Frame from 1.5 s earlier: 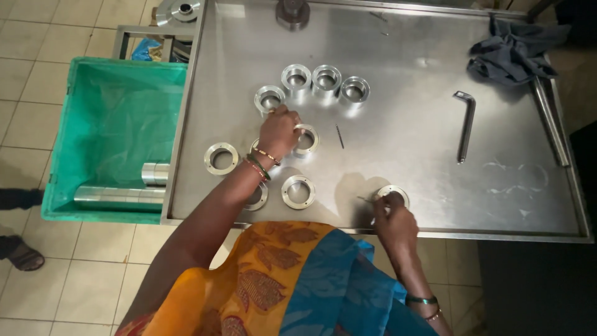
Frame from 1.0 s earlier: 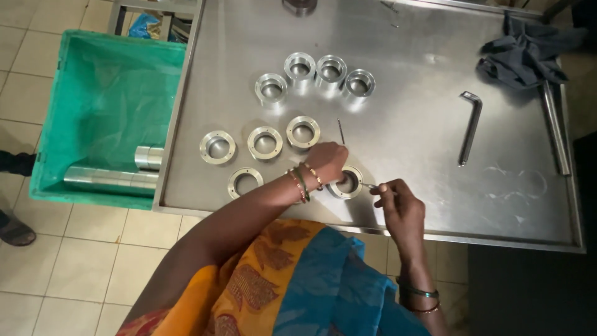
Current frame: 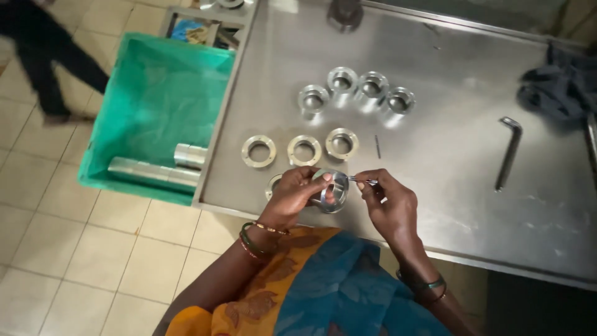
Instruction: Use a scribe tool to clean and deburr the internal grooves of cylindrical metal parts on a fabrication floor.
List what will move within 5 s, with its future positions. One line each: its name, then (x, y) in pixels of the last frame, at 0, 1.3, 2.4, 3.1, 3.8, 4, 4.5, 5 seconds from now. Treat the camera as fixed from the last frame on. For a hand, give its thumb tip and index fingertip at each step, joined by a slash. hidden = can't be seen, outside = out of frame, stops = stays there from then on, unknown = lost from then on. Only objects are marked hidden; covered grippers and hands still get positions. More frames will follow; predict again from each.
thin metal scribe tool: (365, 181) (334, 189) (342, 183) (334, 186) (332, 185) (332, 187) (334, 184) (409, 187)
machined metal ring: (329, 189) (307, 177) (296, 173) (298, 175) (295, 172) (297, 174) (298, 172) (365, 178)
left hand: (328, 175)/(331, 180) (308, 167)/(309, 168) (295, 160)/(299, 161) (294, 164)/(298, 163) (297, 164)/(297, 158) (298, 166)/(299, 161) (297, 165)/(299, 161) (373, 176)/(364, 167)
right hand: (359, 183)/(362, 176) (333, 195)/(329, 186) (341, 186)/(342, 179) (333, 187)/(336, 183) (331, 189)/(336, 178) (334, 189)/(338, 183) (335, 185)/(337, 179) (412, 190)/(412, 186)

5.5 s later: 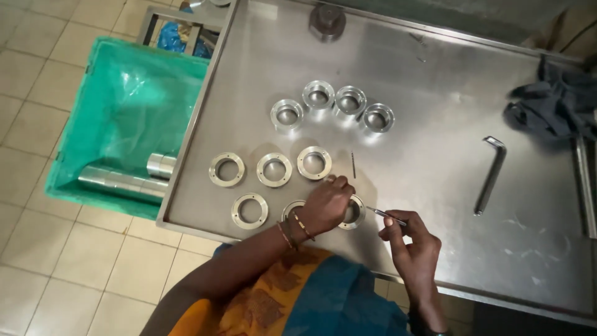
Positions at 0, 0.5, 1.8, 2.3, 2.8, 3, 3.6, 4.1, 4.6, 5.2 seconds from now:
thin metal scribe tool: (386, 216) (343, 199) (299, 178) (299, 179) (283, 197) (280, 198) (281, 197) (276, 198) (291, 187) (289, 185)
machined metal ring: (348, 211) (336, 206) stops
machined metal ring: (287, 115) (279, 123) (275, 187) (272, 188) (271, 181) (267, 182) (262, 180) (258, 178) (255, 179) (253, 179)
left hand: (348, 203)/(350, 197) (279, 114)/(273, 107) (268, 176)/(274, 173) (272, 183)/(271, 173) (260, 172)/(265, 168) (258, 172)/(262, 166) (259, 176)/(255, 163) (254, 175)/(251, 162) (241, 169)/(244, 161) (243, 171)/(246, 162)
right hand: (389, 218)/(390, 214) (344, 200)/(345, 195) (296, 180)/(301, 172) (298, 176)/(306, 177) (286, 202)/(280, 189) (279, 201)/(281, 191) (280, 198)/(286, 187) (278, 200)/(285, 196) (291, 192)/(289, 182) (289, 190)/(290, 181)

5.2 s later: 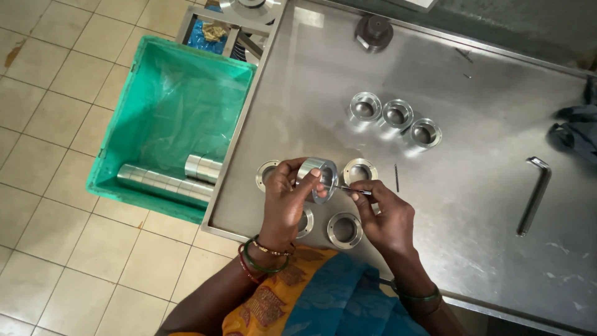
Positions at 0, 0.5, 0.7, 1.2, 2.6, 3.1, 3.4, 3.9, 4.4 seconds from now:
thin metal scribe tool: (354, 190) (360, 189) (358, 193) (356, 196) (403, 195) (393, 197) (403, 185) (383, 187) (376, 192)
machined metal ring: (317, 179) (321, 180) (321, 180) (323, 183) (286, 122) stops
machined metal ring: (365, 107) (365, 107) (365, 107) (365, 107) (365, 107) (376, 94) (371, 119) (366, 200) (352, 202)
left hand: (315, 171)/(314, 162) (318, 173)/(316, 163) (319, 173)/(317, 163) (325, 176)/(321, 165) (293, 108)/(288, 101) (361, 93)/(357, 82) (354, 118)/(348, 110) (345, 177)/(346, 180) (340, 184)/(340, 179)
right hand: (354, 195)/(357, 186) (359, 193)/(362, 184) (357, 193)/(361, 188) (359, 196)/(366, 194) (406, 198)/(404, 194) (396, 201)/(393, 193) (408, 190)/(404, 180) (380, 190)/(381, 182) (373, 193)/(382, 188)

